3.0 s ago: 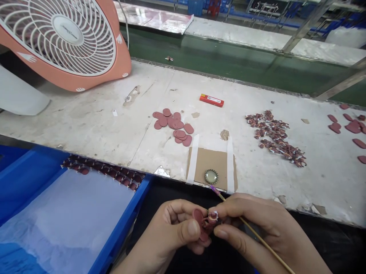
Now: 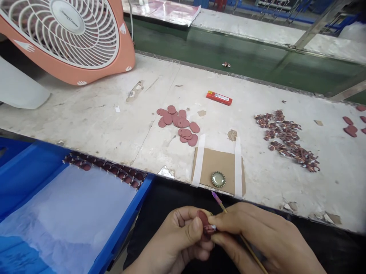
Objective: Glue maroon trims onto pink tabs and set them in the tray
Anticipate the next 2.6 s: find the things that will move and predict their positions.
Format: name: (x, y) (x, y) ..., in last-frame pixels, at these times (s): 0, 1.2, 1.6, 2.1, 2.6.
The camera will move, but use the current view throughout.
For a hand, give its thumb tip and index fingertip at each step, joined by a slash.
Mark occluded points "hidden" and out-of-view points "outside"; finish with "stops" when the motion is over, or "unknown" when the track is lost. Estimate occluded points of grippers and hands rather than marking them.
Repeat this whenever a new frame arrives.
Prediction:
wooden glue applicator with purple tip: hidden (246, 251) (256, 241) (250, 243) (249, 247)
pink oval tab: (203, 223) (200, 226) (196, 219) (189, 222) (192, 226)
small maroon and white trim: (210, 228) (206, 229) (200, 214) (195, 215) (195, 221)
left hand: (205, 218)/(210, 226) (202, 223)/(205, 226) (193, 209)/(200, 211) (183, 207)/(195, 217) (188, 216)/(196, 220)

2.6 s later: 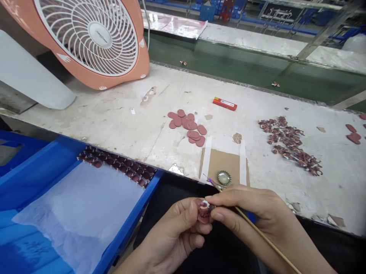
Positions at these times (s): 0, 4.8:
left hand: (200, 203)/(205, 209) (180, 143)/(186, 148)

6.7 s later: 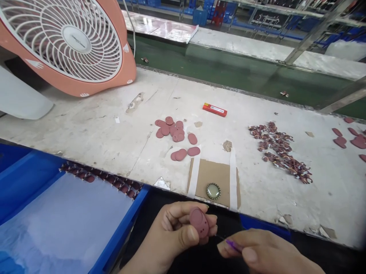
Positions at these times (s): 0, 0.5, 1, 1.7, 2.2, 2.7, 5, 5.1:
wooden glue applicator with purple tip: hidden hidden (279, 245) (262, 249) (248, 252) (291, 228) (304, 238) (300, 239)
pink oval tab: (199, 223) (200, 226) (196, 219) (198, 217) (197, 219) (197, 214) (202, 225) (202, 230)
small maroon and white trim: hidden hidden hidden hidden hidden hidden (272, 204) (269, 211)
left hand: (204, 230)/(204, 210) (208, 237)/(205, 212) (201, 224)/(201, 206) (205, 222)/(202, 204) (203, 225)/(201, 206) (202, 216)/(200, 202) (209, 234)/(204, 211) (209, 239)/(204, 214)

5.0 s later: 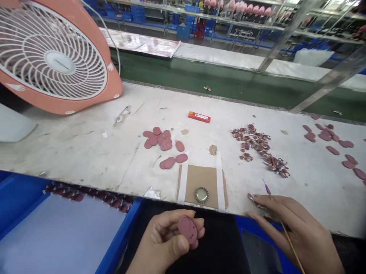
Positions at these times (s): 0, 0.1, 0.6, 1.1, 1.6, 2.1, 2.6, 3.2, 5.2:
wooden glue applicator with purple tip: (284, 229) (282, 231) (279, 252) (249, 250) (254, 271) outside (236, 269) (239, 270) hidden
pink oval tab: (188, 230) (187, 235) (195, 246) (191, 241) (188, 257) (184, 258) (186, 247) (187, 247) hidden
small maroon and white trim: (256, 201) (254, 208) (248, 238) (213, 224) (203, 249) (193, 252) (191, 244) (193, 244) hidden
left hand: (193, 237)/(190, 217) (192, 242)/(190, 219) (201, 253)/(199, 229) (198, 246)/(198, 226) (186, 259)/(194, 241) (184, 258)/(191, 252) (185, 243)/(191, 244) (185, 241)/(192, 244) unknown
right hand: (255, 214)/(255, 198) (257, 223)/(255, 205) (247, 245)/(243, 235) (216, 232)/(211, 221) (206, 253)/(200, 247) (200, 259)/(186, 250) (198, 250)/(184, 246) (201, 246)/(187, 248) unknown

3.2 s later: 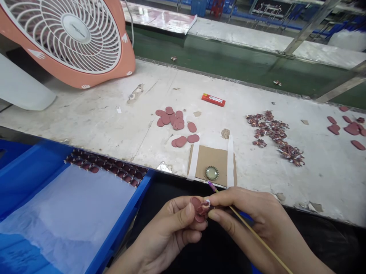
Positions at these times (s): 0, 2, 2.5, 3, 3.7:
wooden glue applicator with purple tip: (250, 228) hidden hidden (221, 201) (235, 223)
pink oval tab: (198, 210) hidden hidden (188, 191) (186, 199)
small maroon and white trim: (204, 207) hidden hidden (195, 200) (191, 200)

